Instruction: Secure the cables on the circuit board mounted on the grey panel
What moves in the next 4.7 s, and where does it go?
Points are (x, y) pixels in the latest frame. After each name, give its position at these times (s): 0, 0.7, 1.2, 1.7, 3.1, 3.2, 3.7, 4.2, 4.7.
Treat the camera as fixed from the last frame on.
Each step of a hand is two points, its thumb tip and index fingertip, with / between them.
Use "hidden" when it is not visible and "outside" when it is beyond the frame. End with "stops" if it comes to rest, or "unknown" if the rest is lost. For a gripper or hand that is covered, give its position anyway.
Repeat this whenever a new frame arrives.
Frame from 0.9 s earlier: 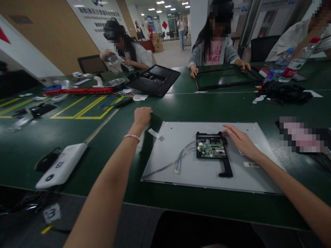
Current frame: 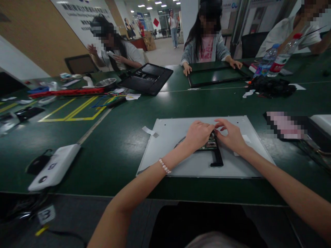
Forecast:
small white tape piece: (215, 126) (220, 125) (220, 126) (219, 130) (217, 123) (211, 124) (195, 128) stops
left hand: (210, 129)/(212, 131) (199, 134)/(197, 112) (193, 147)/(193, 120) (192, 151)/(196, 122) (191, 151)/(194, 125) (192, 151)/(195, 125) (192, 151)/(195, 125) (191, 147)/(194, 122) (141, 124)/(140, 122)
right hand: (218, 132)/(214, 122) (221, 126)/(218, 126) (221, 126)/(220, 125) (224, 130)/(217, 131) (221, 125)/(217, 124) (215, 124)/(211, 124) (200, 130)/(195, 130) (201, 129)/(196, 124) (207, 125)/(201, 121)

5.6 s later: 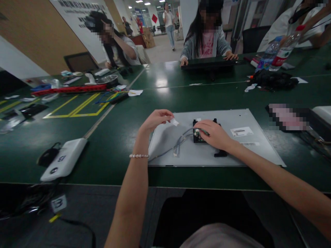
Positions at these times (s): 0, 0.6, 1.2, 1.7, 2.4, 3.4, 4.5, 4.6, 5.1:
long white tape strip: (174, 122) (183, 138) (180, 139) stops
left hand: (173, 119)/(174, 119) (177, 133)/(179, 132) (177, 134)/(180, 134) (180, 134)/(183, 130) (180, 141)/(178, 141) (180, 140)/(177, 140) (177, 137)/(175, 138) (177, 137)/(174, 138) (181, 137)/(175, 138)
right hand: (201, 132)/(193, 130) (195, 142)/(186, 141) (190, 152)/(184, 150) (190, 153)/(184, 152) (191, 156)/(185, 153) (189, 157)/(184, 152) (189, 156)/(190, 158) (189, 157)/(190, 157) (246, 142)/(237, 135)

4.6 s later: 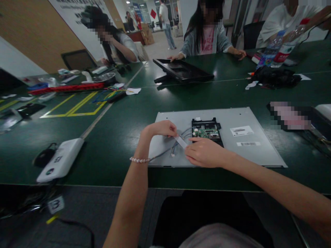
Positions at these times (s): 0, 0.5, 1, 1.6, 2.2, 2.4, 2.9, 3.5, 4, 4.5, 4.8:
grey metal panel: (207, 136) (207, 136) (207, 136) (207, 136) (204, 137) (200, 136) (182, 135) (161, 134) (152, 132) (144, 132) (143, 132)
circuit board in black bracket with cables: (205, 131) (205, 131) (205, 131) (205, 131) (202, 132) (197, 131) (181, 130) (159, 128) (148, 128) (140, 128) (139, 128)
long white tape strip: (181, 141) (179, 139) (183, 142) (180, 139) (176, 139) (171, 138) (156, 138) (133, 134) (123, 134) (115, 133) (114, 133)
small white tape piece: (198, 118) (198, 118) (198, 118) (198, 118) (195, 118) (190, 119) (176, 118) hidden hidden hidden hidden
left hand: (175, 137)/(173, 138) (179, 137)/(173, 138) (182, 140)/(174, 138) (168, 147)/(167, 141) (154, 152)/(142, 144) stops
right hand: (187, 157)/(189, 158) (246, 142)/(237, 136) (278, 150)/(271, 143) (274, 145)/(270, 137) (275, 143)/(271, 139) (265, 144)/(261, 139) (231, 164)/(226, 143) (208, 159)/(200, 145) (193, 165)/(184, 150) (183, 161)/(176, 149) (180, 157)/(175, 148)

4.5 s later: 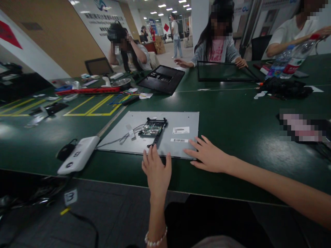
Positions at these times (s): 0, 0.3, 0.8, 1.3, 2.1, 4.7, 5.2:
circuit board in black bracket with cables: (153, 129) (152, 129) (152, 126) (148, 120) stops
long white tape strip: (131, 132) (131, 132) (130, 131) (129, 127) hidden (150, 108) (150, 108)
left hand: (167, 154)/(156, 146) (166, 154)/(155, 144) (157, 136)/(153, 136) (157, 126)/(153, 126) (129, 113)/(128, 116) (120, 118)/(119, 120) (125, 116)/(121, 120)

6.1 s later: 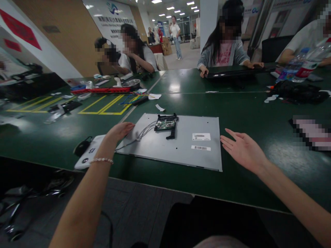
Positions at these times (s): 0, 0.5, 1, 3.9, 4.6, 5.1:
grey metal panel: (173, 139) (174, 140) (175, 140) (230, 150) stops
circuit board in black bracket with cables: (166, 123) (167, 124) (168, 124) (212, 131) (212, 131) (215, 133)
left hand: (132, 125)/(134, 125) (133, 126)/(134, 125) (134, 127)/(135, 125) (175, 138)/(174, 132) (187, 143)/(183, 135) (191, 147)/(190, 140)
right hand: (234, 134)/(227, 129) (238, 136)/(227, 131) (242, 129)/(232, 128) (310, 148)/(299, 140) (233, 138)/(228, 112) (221, 142)/(215, 116)

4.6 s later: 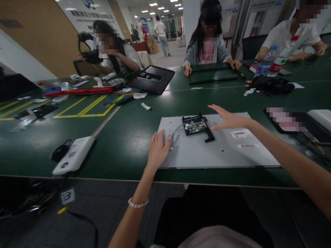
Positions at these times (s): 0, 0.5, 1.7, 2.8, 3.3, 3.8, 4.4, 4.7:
circuit board in black bracket with cables: (195, 125) (197, 127) (208, 137) stops
long white tape strip: (146, 106) (146, 106) (146, 106) (143, 103) (147, 106) (149, 112) (179, 117) (199, 120)
left hand: (171, 139)/(167, 132) (175, 142)/(175, 136) (177, 148)/(174, 138) (147, 109)/(149, 108) (146, 108)/(145, 110) (148, 112)/(148, 113) (186, 120)/(187, 121) (192, 123)/(190, 124)
right hand: (213, 130)/(208, 107) (204, 136)/(197, 112) (214, 145)/(211, 123) (219, 127)/(215, 120) (218, 128)/(213, 124) (218, 130)/(212, 126) (218, 128)/(213, 120) (199, 124)/(193, 118)

